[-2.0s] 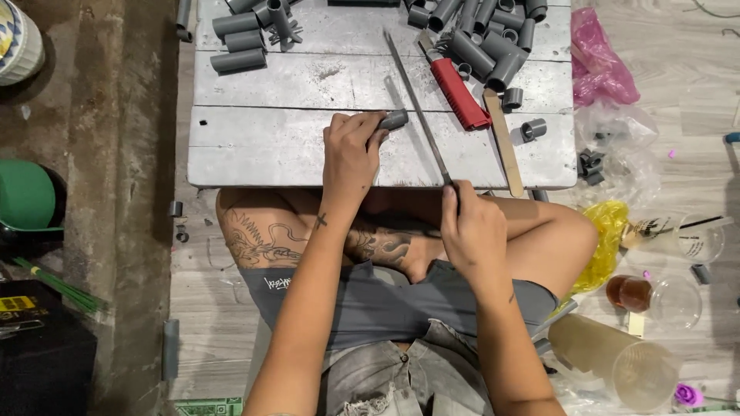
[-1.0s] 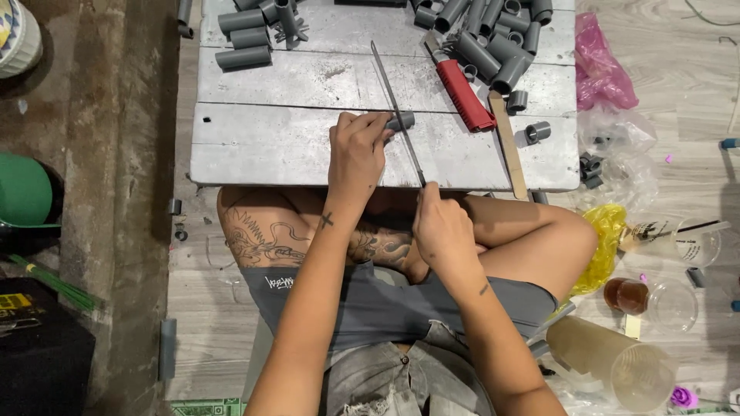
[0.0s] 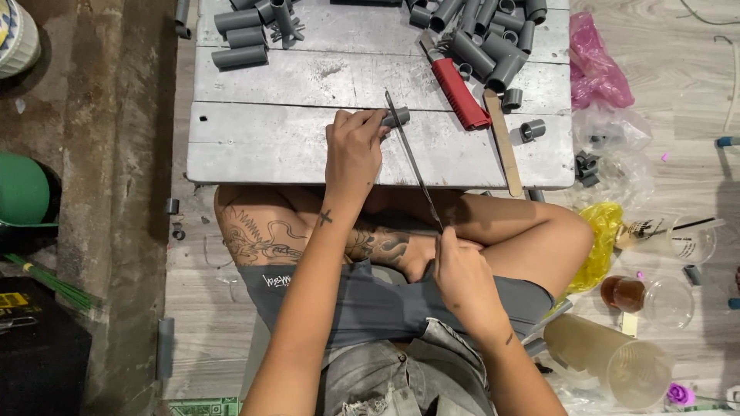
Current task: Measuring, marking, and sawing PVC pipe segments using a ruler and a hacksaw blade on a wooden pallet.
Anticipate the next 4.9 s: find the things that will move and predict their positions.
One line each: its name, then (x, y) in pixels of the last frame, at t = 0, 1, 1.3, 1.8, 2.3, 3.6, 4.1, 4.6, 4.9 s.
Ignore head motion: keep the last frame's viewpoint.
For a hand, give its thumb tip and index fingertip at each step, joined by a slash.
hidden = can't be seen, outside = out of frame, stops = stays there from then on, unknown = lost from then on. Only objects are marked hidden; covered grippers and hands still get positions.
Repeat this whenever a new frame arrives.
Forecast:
hacksaw blade with black handle: (417, 169) (405, 139) (459, 207) (425, 131) (404, 127) (425, 192) (404, 137) (386, 99) (379, 85)
right hand: (448, 253)/(448, 240) (431, 215)/(436, 219) (487, 280)/(488, 274) (449, 193)/(460, 188) (434, 196)/(434, 180) (450, 260)/(444, 230) (430, 207)/(436, 204) (412, 185)/(412, 180) (407, 172)/(405, 164)

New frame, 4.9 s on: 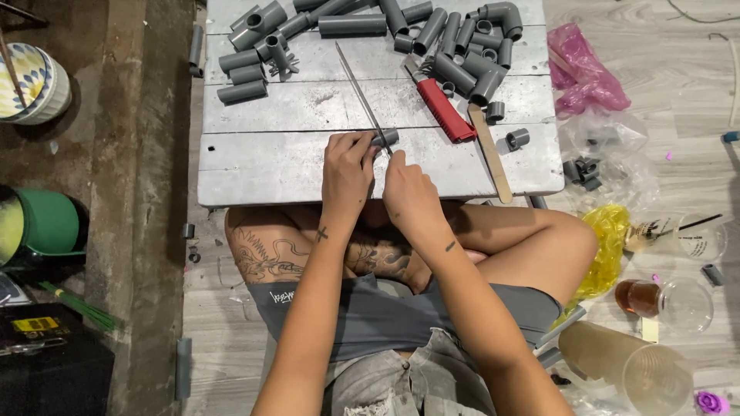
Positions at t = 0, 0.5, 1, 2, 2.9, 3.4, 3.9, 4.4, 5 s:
hacksaw blade with black handle: (368, 107) (370, 99) (369, 101) (460, 174) (368, 103) (365, 97) (369, 109) (420, 194) (448, 212)
right hand: (399, 186)/(398, 178) (399, 173)/(396, 168) (400, 173)/(398, 170) (483, 252)/(481, 251) (399, 172)/(402, 174) (396, 162)/(399, 169) (404, 176)/(403, 175) (448, 256)/(451, 264) (470, 281)/(477, 286)

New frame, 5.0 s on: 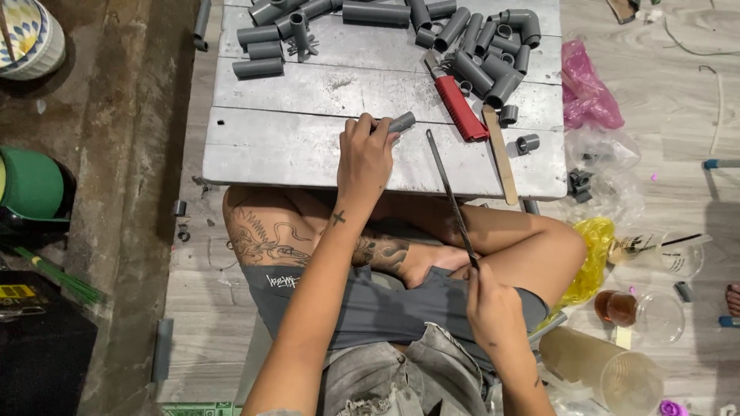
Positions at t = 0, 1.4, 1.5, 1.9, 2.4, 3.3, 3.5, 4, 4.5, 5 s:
hacksaw blade with black handle: (454, 208) (406, 131) (413, 153) (411, 141) (422, 170) (428, 173) (405, 126) (422, 162) (417, 162) (402, 118)
right hand: (471, 277)/(476, 282) (426, 206)/(430, 211) (433, 225)/(439, 229) (433, 215)/(437, 216) (446, 233)/(451, 242) (455, 230)/(459, 248) (431, 195)/(432, 200) (448, 230)/(448, 234) (436, 226)/(444, 236) (421, 182)/(425, 193)

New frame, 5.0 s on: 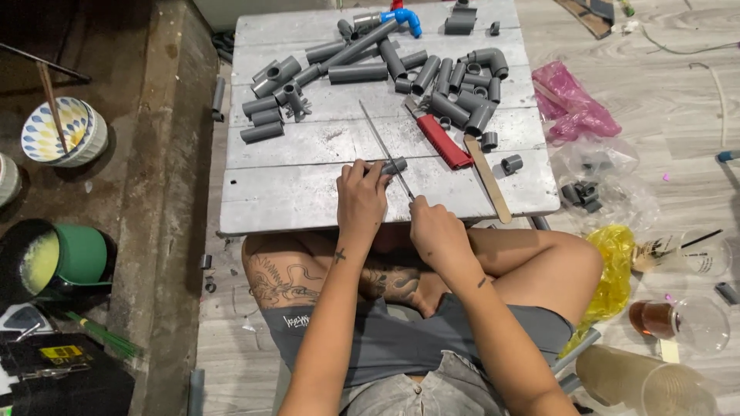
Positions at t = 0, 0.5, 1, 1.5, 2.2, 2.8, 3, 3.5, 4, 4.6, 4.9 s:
hacksaw blade with black handle: (390, 158) (418, 198) (391, 157) (394, 164) (393, 162) (390, 159) (390, 164) (385, 160) (442, 236) (400, 174) (399, 175)
right hand: (416, 213)/(422, 223) (457, 258)/(459, 259) (425, 229)/(426, 230) (432, 233)/(433, 235) (432, 230)/(435, 232) (429, 227)/(432, 227) (429, 239)/(433, 238) (428, 225)/(429, 228) (488, 304)/(502, 310) (433, 238)/(432, 227) (429, 241)/(427, 232)

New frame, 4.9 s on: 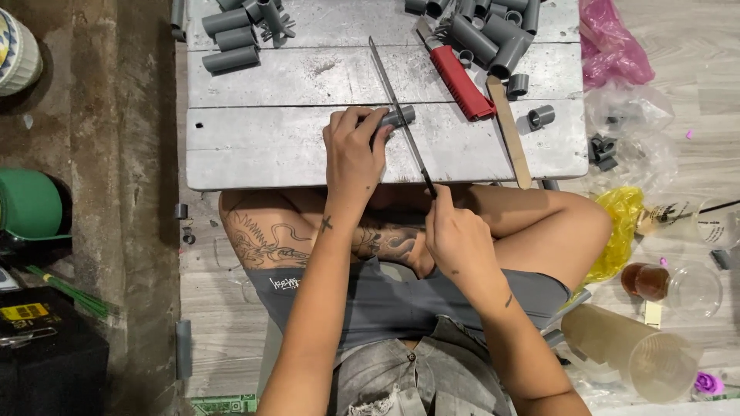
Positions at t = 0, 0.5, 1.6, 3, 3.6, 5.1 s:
hacksaw blade with black handle: (406, 125) (403, 113) (421, 151) (421, 150) (397, 100) (392, 86)
short gray PVC pipe segment: (390, 119) (394, 120) (392, 115) (391, 114) (393, 114) (369, 90)
left hand: (389, 126)/(386, 113) (393, 126)/(389, 118) (389, 126)/(386, 113) (387, 123)/(386, 113) (391, 124)/(387, 112) (372, 98)/(363, 76)
right hand: (436, 207)/(434, 195) (425, 196)/(434, 200) (453, 226)/(454, 234) (448, 221)/(452, 211) (429, 180)/(434, 183) (445, 142)/(431, 155)

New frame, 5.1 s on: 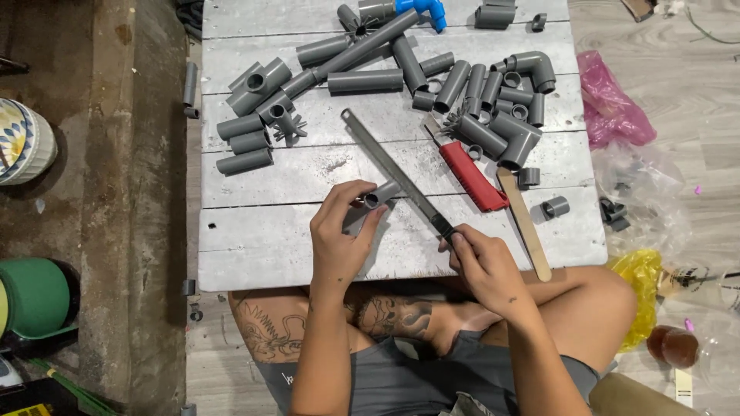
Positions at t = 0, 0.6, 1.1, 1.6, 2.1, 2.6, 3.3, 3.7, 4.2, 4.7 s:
hacksaw blade with black handle: (401, 179) (396, 186) (412, 168) (417, 163) (528, 192) (670, 231) (649, 185) (650, 200) (632, 189) (619, 184)
short gray PVC pipe segment: (380, 195) (376, 198) (379, 188) (380, 187) (396, 190) (541, 244) (509, 254) (512, 259) (498, 263) (490, 263)
left hand: (384, 204)/(375, 186) (381, 203)/(368, 186) (367, 202)/(368, 187) (267, 205)/(284, 176) (381, 207)/(383, 193) (489, 296)/(473, 228) (477, 248)/(438, 186) (430, 191)/(395, 148) (334, 200)/(298, 163) (263, 226)/(232, 187)
right hand: (459, 235)/(444, 247) (451, 237)/(443, 254) (456, 238)/(447, 235) (467, 232)/(457, 209) (490, 227)/(483, 235) (578, 232)/(572, 248) (537, 238)/(555, 268) (541, 242)/(558, 272) (527, 244)/(544, 275) (517, 244)/(534, 273)

